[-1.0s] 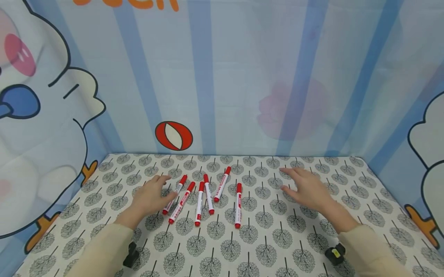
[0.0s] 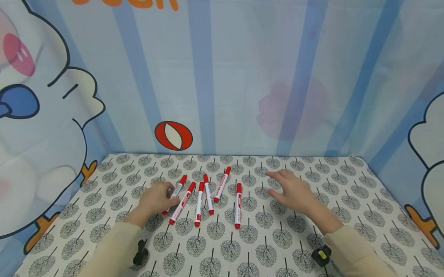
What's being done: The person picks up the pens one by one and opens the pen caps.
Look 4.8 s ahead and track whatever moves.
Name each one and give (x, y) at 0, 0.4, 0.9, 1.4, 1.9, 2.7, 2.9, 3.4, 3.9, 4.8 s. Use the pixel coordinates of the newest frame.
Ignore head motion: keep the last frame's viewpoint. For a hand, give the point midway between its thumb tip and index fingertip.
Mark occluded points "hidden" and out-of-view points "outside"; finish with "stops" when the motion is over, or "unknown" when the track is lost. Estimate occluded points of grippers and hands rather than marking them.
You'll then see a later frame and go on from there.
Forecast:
white marker with red end: (174, 195) (173, 193) (174, 190) (180, 187) (198, 189) (219, 193) (224, 195) (230, 197) stops
red marker cap: (183, 179) (184, 180) (186, 179) (194, 177) (214, 182) (238, 190) (242, 194) (251, 195) (253, 196) (255, 196)
left hand: (179, 191) (177, 191) (176, 189) (180, 185) (197, 187) (216, 190) (220, 191) (228, 192) stops
right hand: (262, 179) (258, 180) (256, 181) (255, 182) (252, 182) (246, 184) (244, 185) (242, 189) (243, 194) (245, 193)

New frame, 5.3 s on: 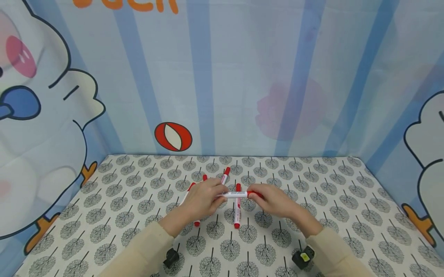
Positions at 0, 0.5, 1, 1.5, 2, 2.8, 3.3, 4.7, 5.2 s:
white marker with red end: (232, 195) (228, 192) (209, 189) (199, 186) (182, 183) (152, 184) (135, 183) (111, 196) (112, 198)
red marker cap: (255, 195) (260, 192) (273, 189) (276, 188) (277, 186) (278, 187) (279, 188) (280, 187) (284, 188)
left hand: (228, 191) (220, 188) (204, 187) (197, 184) (181, 182) (152, 185) (137, 186) (114, 202) (115, 202)
right hand: (245, 193) (257, 191) (263, 187) (267, 185) (268, 184) (270, 184) (271, 185) (271, 186) (274, 186)

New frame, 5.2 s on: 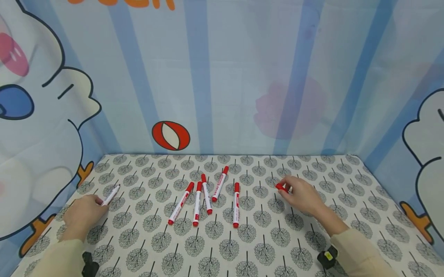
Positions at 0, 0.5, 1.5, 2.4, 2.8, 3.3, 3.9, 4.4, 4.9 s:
red marker cap: (282, 187) (284, 186) (291, 186) (297, 188) (298, 189) (297, 190) (297, 189) hidden hidden
left hand: (112, 203) (112, 202) (132, 190) (162, 190) (172, 194) (181, 196) (184, 195) (187, 197) (186, 200)
right hand: (273, 185) (276, 186) (284, 185) (290, 187) (291, 188) (291, 188) (291, 185) (288, 179) (274, 176)

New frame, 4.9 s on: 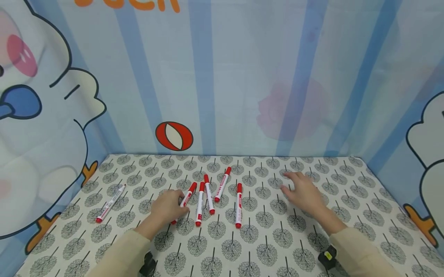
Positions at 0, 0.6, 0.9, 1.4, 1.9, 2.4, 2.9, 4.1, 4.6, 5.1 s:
white marker with red label: (185, 202) (182, 199) (180, 194) (185, 189) (195, 188) (204, 187) (216, 189) (229, 194) stops
red marker cap: (193, 187) (190, 187) (189, 184) (197, 180) (209, 182) (220, 183) (232, 185) (247, 193) (251, 194) (252, 194)
left hand: (188, 200) (183, 199) (180, 195) (185, 189) (194, 188) (202, 187) (213, 187) (225, 191) stops
right hand: (277, 177) (273, 180) (273, 181) (271, 180) (267, 181) (263, 182) (258, 182) (243, 187) (242, 191) (244, 192)

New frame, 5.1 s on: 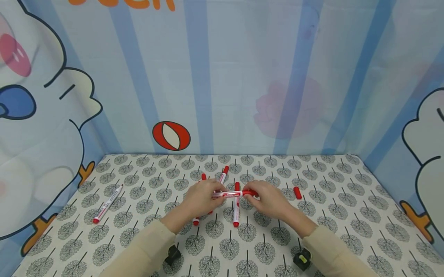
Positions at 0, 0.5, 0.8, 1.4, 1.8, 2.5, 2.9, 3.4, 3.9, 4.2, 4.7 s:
white marker with red label: (229, 194) (229, 194) (230, 195) (232, 195) (232, 195) (217, 190) (211, 189) (202, 188) (190, 187) (181, 186) (173, 187)
red marker cap: (250, 193) (250, 194) (252, 194) (253, 195) (254, 195) (269, 191) (271, 189) (272, 188) (274, 187) stops
left hand: (225, 191) (225, 192) (225, 192) (227, 191) (226, 190) (211, 187) (206, 186) (198, 185) (187, 185) (180, 185) (171, 187)
right hand: (241, 191) (242, 191) (242, 191) (244, 192) (246, 193) (260, 189) (263, 187) (265, 186) (267, 184) stops

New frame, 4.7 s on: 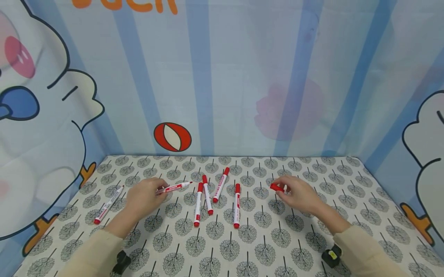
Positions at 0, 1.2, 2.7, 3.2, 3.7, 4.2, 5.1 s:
white marker with red label: (173, 188) (151, 187) (123, 200) (122, 200) (122, 199) (121, 199) hidden
red marker cap: (277, 187) (283, 184) (283, 186) (282, 187) (283, 188) (283, 187) (290, 182)
left hand: (171, 188) (151, 191) (127, 205) (126, 203) (125, 203) (124, 202) (143, 191)
right hand: (269, 185) (276, 182) (276, 184) (275, 185) (275, 187) (276, 187) (284, 182)

